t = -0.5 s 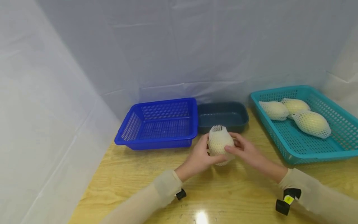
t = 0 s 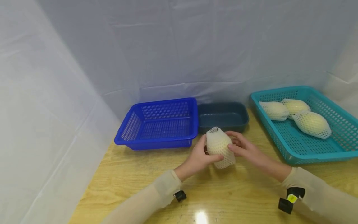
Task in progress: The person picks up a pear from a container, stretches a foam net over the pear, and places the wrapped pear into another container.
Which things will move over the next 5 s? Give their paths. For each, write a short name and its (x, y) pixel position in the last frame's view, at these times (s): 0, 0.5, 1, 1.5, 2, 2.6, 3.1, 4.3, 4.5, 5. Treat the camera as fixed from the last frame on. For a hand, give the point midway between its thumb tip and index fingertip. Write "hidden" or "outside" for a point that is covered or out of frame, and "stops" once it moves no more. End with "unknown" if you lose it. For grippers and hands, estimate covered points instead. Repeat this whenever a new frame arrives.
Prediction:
left hand: (213, 143) (214, 144) (216, 142) (214, 145) (215, 144) (217, 145) (215, 145) (216, 152) (215, 150) (218, 149)
right hand: (220, 138) (220, 140) (221, 140) (222, 139) (222, 140) (223, 142) (222, 141) (219, 147) stops

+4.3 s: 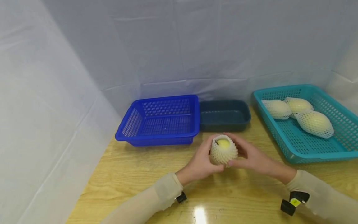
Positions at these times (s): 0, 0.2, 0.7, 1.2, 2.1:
pear in white foam net: (223, 151) (225, 149) (226, 148) (235, 147) hidden
left hand: (217, 150) (216, 148) (219, 146) (226, 147) unknown
right hand: (220, 145) (220, 146) (222, 145) (227, 142) unknown

